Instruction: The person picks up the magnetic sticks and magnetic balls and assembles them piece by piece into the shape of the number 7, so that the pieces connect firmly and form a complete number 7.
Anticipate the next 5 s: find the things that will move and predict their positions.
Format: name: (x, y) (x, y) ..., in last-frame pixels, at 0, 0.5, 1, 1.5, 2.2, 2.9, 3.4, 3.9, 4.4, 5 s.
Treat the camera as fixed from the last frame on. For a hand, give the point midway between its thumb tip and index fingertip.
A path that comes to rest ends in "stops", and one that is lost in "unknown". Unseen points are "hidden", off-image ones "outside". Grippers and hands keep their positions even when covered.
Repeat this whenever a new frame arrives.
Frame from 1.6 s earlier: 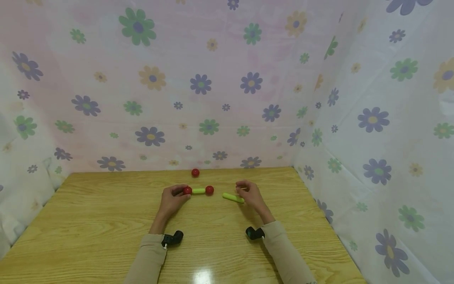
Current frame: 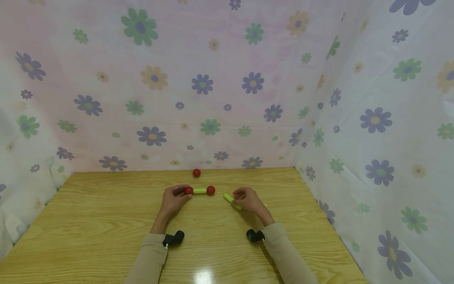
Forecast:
long lime-green magnetic stick: (233, 202) (231, 203) (232, 203) (233, 202) (232, 202) (233, 201) (234, 200) (232, 201) (219, 207) (218, 206)
right hand: (237, 199) (236, 201) (236, 201) (235, 201) (235, 202) (237, 198) (238, 198) (235, 200) (223, 204) (223, 203)

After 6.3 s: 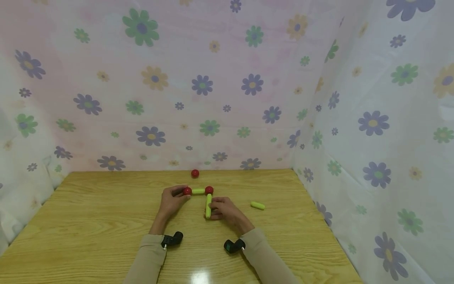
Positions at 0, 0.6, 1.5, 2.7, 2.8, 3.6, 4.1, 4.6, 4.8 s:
right hand: (212, 205) (211, 204) (213, 202) (213, 204) (213, 205) (214, 213) (216, 216) (233, 210) (242, 203)

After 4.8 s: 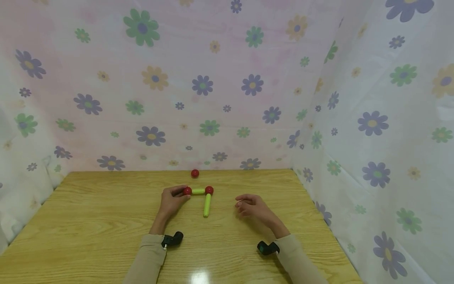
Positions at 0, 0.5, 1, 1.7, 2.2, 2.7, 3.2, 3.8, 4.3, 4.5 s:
short lime-green magnetic stick: (258, 205) (258, 205) (256, 205) (255, 204) (256, 203) (256, 202) (255, 202) (254, 204) (247, 207) (244, 209)
right hand: (242, 203) (258, 194) (260, 203) (260, 205) (259, 205) (260, 203) (260, 202) (259, 203) (250, 208) (246, 210)

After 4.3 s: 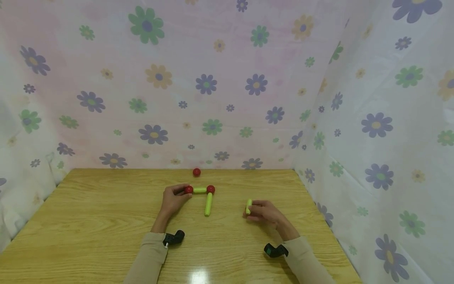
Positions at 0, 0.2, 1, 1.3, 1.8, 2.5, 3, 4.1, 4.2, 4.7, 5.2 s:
short lime-green magnetic stick: (249, 207) (246, 209) (223, 224) (217, 226) (212, 226) (208, 223) (209, 222) (212, 223) (212, 224) stops
right hand: (252, 207) (247, 210) (227, 224) (221, 225) (215, 226) (211, 224) (212, 221) (216, 222) (216, 223) (215, 225) (212, 223)

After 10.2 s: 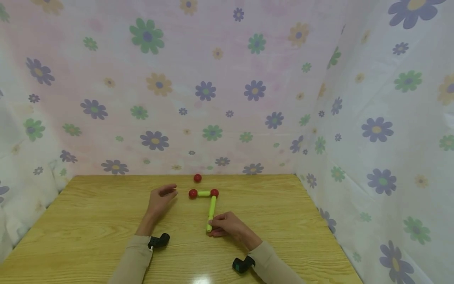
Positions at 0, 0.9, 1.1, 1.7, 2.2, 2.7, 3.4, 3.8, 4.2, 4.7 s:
red magnetic ball: (198, 178) (198, 178) (198, 178) (198, 178) (198, 180) (191, 179) (184, 185) (181, 196) (179, 208) (177, 217)
left hand: (180, 190) (188, 180) (192, 179) (201, 174) (201, 179) (197, 179) (191, 185) (188, 196) (186, 208) (184, 217)

